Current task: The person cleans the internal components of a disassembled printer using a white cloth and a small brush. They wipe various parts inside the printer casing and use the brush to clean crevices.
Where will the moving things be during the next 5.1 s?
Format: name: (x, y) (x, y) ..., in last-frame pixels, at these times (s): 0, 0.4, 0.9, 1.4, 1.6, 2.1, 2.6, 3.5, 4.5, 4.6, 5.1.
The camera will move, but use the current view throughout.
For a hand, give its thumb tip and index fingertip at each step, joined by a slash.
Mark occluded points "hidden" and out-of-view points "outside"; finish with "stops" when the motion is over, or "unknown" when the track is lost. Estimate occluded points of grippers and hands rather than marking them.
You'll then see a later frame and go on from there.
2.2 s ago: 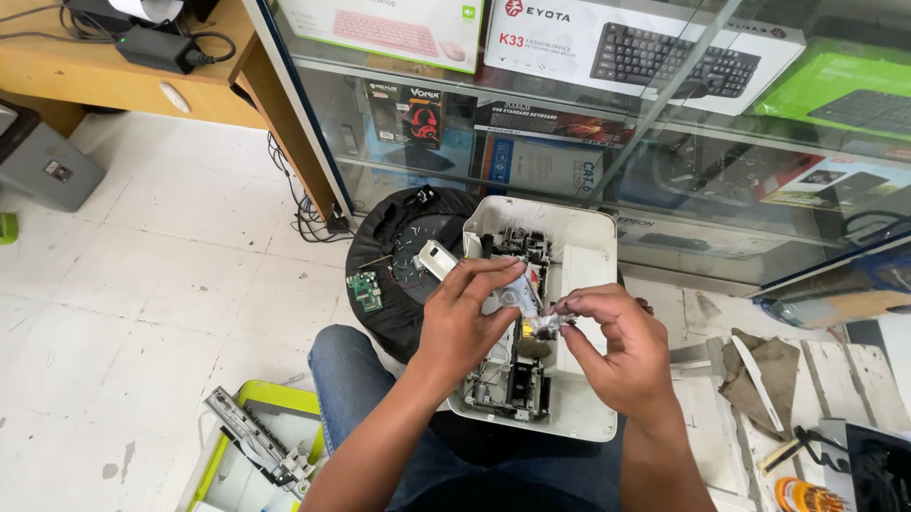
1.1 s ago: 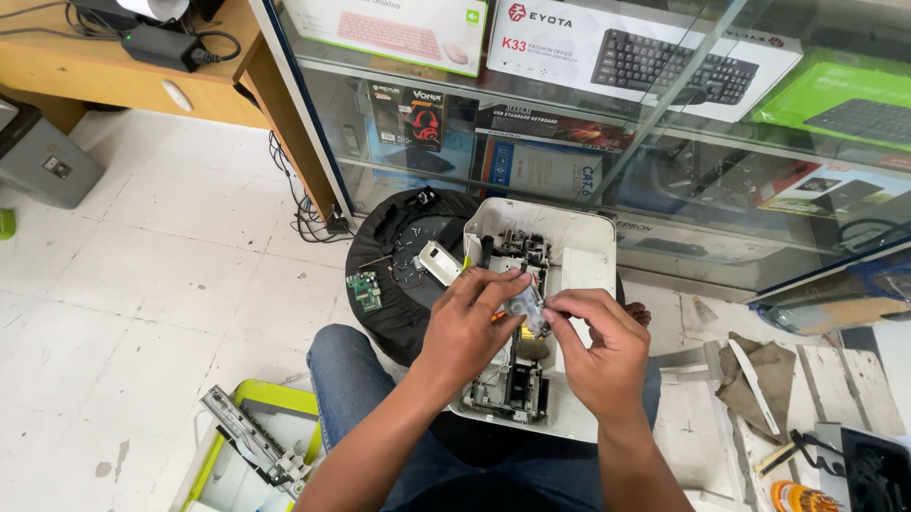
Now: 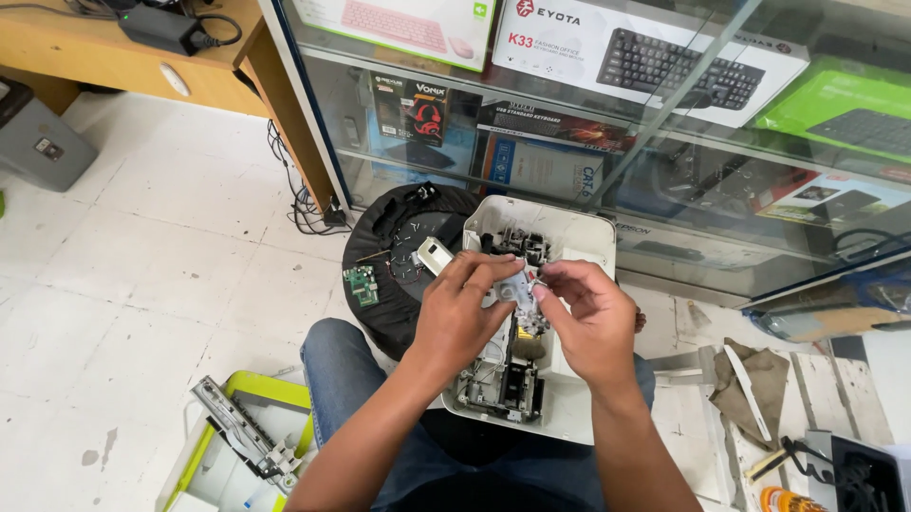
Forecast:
small grey plastic printer part: (512, 292) (525, 292) (532, 299) (533, 302) (526, 296) (521, 290) (522, 286) (522, 295) (525, 306) stops
crumpled ink-stained wipe: (539, 287) (558, 291) (563, 305) (569, 305) (552, 295) (546, 286) (552, 292) (553, 292) (565, 313) stops
left hand: (513, 289)/(518, 267) (533, 318)/(531, 264) (533, 321)/(534, 279) (535, 322)/(538, 281) (528, 319)/(532, 282) (517, 303)/(530, 267) (517, 297)/(521, 262) (526, 311)/(504, 253) (533, 316)/(531, 271) (534, 317)/(533, 271) (540, 315)/(528, 267)
right hand: (537, 289)/(545, 272) (549, 288)/(564, 276) (558, 288)/(557, 289) (551, 296)/(578, 300) (553, 297)/(579, 305) (544, 288)/(582, 300) (551, 294)/(581, 292) (552, 290)/(558, 284) (552, 307)/(589, 341) (552, 305)/(588, 342) (540, 307)/(582, 329)

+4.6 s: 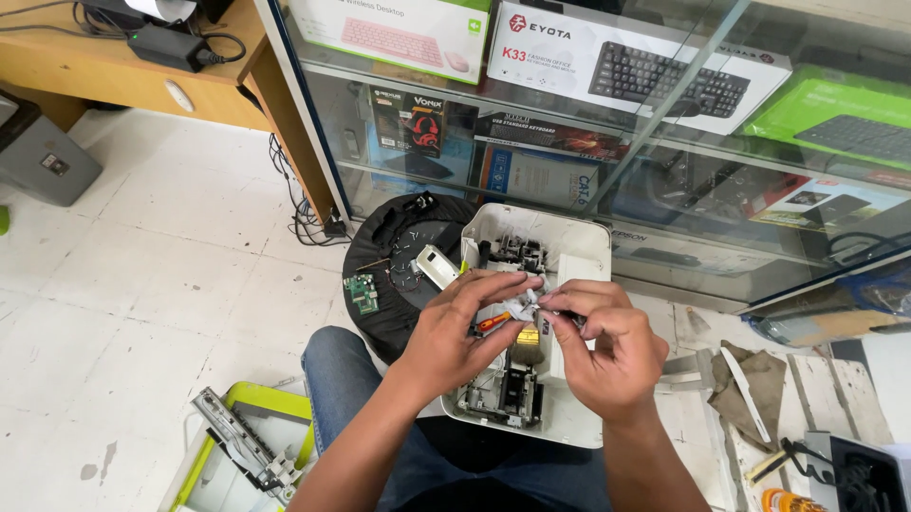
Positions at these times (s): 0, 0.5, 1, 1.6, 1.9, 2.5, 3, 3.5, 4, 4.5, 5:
small grey plastic printer part: (521, 306) (517, 307) (518, 317) (532, 309) (524, 320) (528, 313) (526, 318) (532, 315) (538, 316) (528, 311) (519, 303)
crumpled ink-stained wipe: (559, 314) (555, 317) (549, 327) (582, 313) (571, 338) (574, 322) (548, 321) (554, 345) (574, 331) (575, 325) (582, 313)
left hand: (529, 318)/(526, 273) (535, 317)/(522, 270) (530, 326)/(518, 297) (546, 324)/(519, 292) (535, 323)/(525, 299) (533, 314)/(518, 304) (532, 316)/(522, 306) (539, 318)/(519, 306) (538, 334)/(524, 322) (536, 324)/(516, 308) (525, 320)/(505, 301)
right hand: (545, 305)/(581, 341) (535, 308)/(576, 329) (537, 326)/(557, 340) (580, 317)/(633, 326) (545, 326)/(588, 347) (576, 329)/(630, 348) (543, 332)/(585, 349) (566, 352)/(603, 350) (555, 323)/(583, 324) (569, 328)/(586, 309) (563, 306)/(587, 303)

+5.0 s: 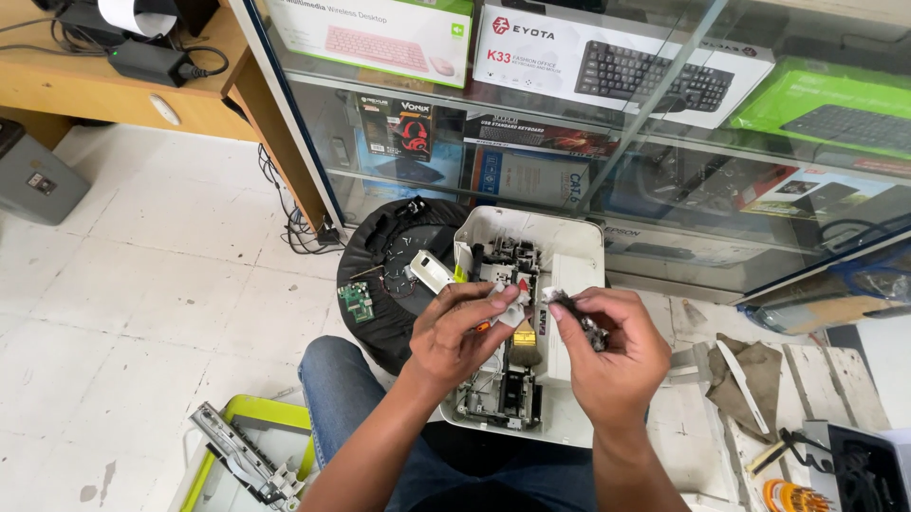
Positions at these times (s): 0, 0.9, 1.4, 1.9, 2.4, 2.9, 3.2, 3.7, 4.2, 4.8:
small grey plastic printer part: (511, 307) (520, 321) (520, 319) (513, 306) (500, 307) (509, 325) (518, 331) (519, 326) (522, 314) (541, 320)
crumpled ink-stained wipe: (575, 314) (554, 330) (564, 319) (543, 350) (548, 327) (546, 338) (551, 337) (540, 327) (555, 329) (570, 340)
left hand: (518, 323)/(497, 306) (523, 332)/(519, 313) (524, 326)/(512, 319) (526, 320)/(512, 304) (511, 321)/(493, 308) (521, 341)/(496, 322) (528, 349)/(509, 327) (523, 344)/(509, 326) (532, 326)/(517, 299) (529, 360)/(520, 289)
right hand: (556, 308)/(580, 305) (543, 334)/(574, 328) (565, 333)/(606, 324) (546, 348)/(579, 334) (554, 323)/(579, 301) (550, 345)/(557, 323) (545, 343)/(569, 318) (540, 338)/(539, 321) (563, 340)/(563, 324) (572, 334)/(571, 319)

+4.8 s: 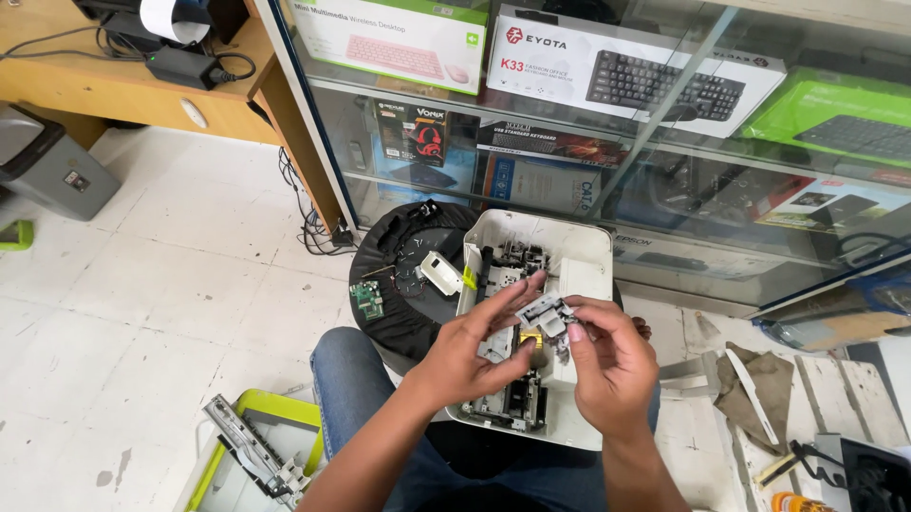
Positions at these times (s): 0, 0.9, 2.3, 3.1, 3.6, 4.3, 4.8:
small grey plastic printer part: (544, 314) (520, 312) (502, 304) (509, 306) (502, 299) (510, 302) (505, 307)
crumpled ink-stained wipe: (572, 336) (557, 322) (535, 331) (540, 316) (560, 288) (538, 298) (555, 296)
left hand: (531, 353)/(523, 283) (514, 321)/(529, 283) (501, 307)/(508, 270) (504, 308)/(512, 283) (504, 305)/(499, 272) (510, 300)/(515, 277) (514, 303)/(518, 282)
right hand: (574, 329)/(574, 315) (550, 338)/(530, 321) (514, 338)/(546, 318) (523, 319)/(557, 318) (552, 293)/(603, 300) (527, 293)/(549, 303) (541, 304)/(580, 284)

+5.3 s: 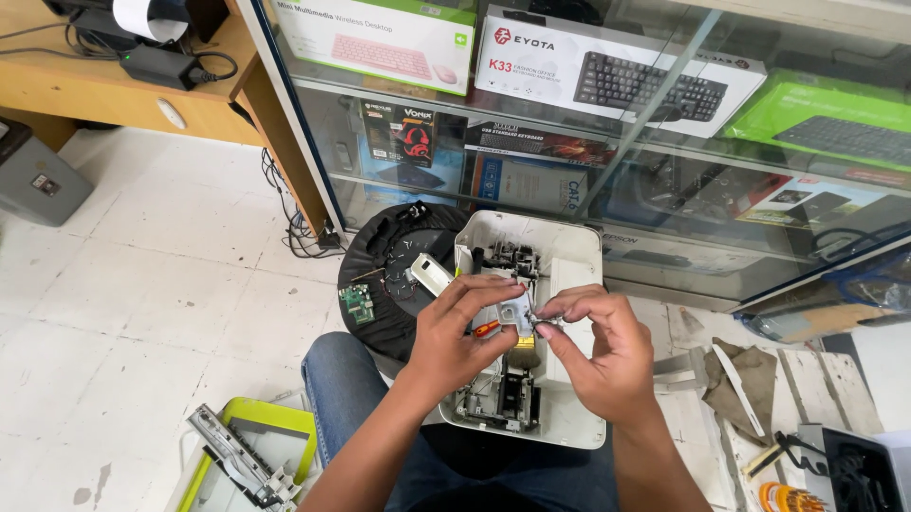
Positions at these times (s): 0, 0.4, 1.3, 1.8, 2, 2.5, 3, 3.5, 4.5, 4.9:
small grey plastic printer part: (514, 314) (510, 311) (578, 369) (537, 350) (519, 338) (453, 329) (432, 315) stops
crumpled ink-stained wipe: (549, 320) (570, 326) (691, 432) outside hidden hidden hidden hidden hidden hidden
clean white tissue: hidden hidden hidden hidden hidden hidden hidden hidden outside (448, 65)
left hand: (511, 315)/(520, 291) (520, 325)/(507, 277) (577, 373)/(576, 350) (534, 346)/(528, 336) (506, 332)/(522, 336) (442, 333)/(439, 319) (432, 329)/(426, 322) (425, 311)/(420, 299) outside outside
right hand: (538, 328)/(567, 322) (590, 313)/(603, 299) (711, 442)/(713, 433) outside outside (566, 351)/(567, 342) (501, 382)/(501, 374) (501, 397)/(498, 387) (547, 363)/(562, 351) (562, 348)/(571, 344)

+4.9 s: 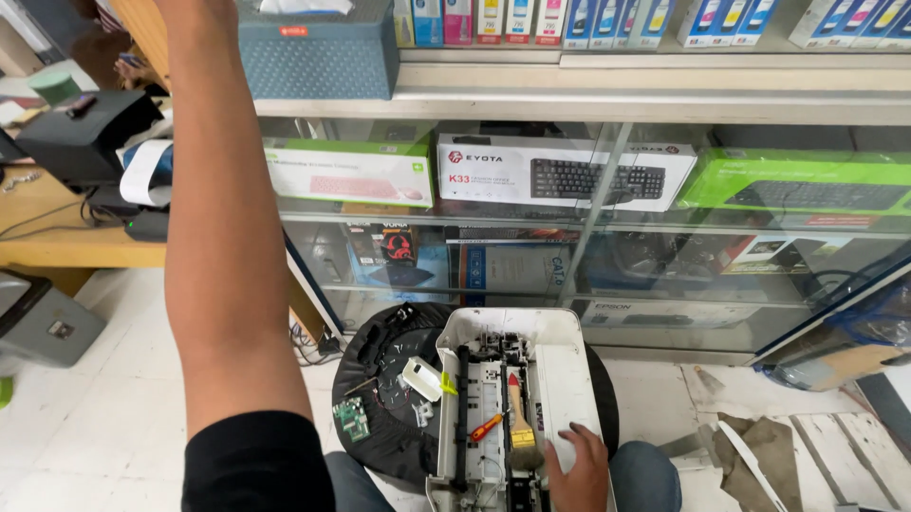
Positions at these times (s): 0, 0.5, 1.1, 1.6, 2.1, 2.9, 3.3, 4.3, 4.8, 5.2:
clean white tissue: (368, 220) (440, 416) (364, 504) (437, 508) (469, 444) (450, 452) (458, 448) (459, 445) (462, 470) (453, 411)
left hand: (421, 70)/(423, 48) (480, 443)/(487, 417) (374, 461)/(424, 423) (397, 466)/(413, 445) (396, 456)/(404, 447) (428, 458)/(427, 442) stops
right hand: (547, 442)/(557, 435) (489, 423)/(465, 415) (460, 462)/(445, 463) (439, 498)/(436, 500) (488, 451)/(493, 431) (460, 467)/(450, 457) (463, 452)/(455, 445) (460, 453)/(459, 443) (465, 479)/(462, 470) (449, 422)/(450, 416)

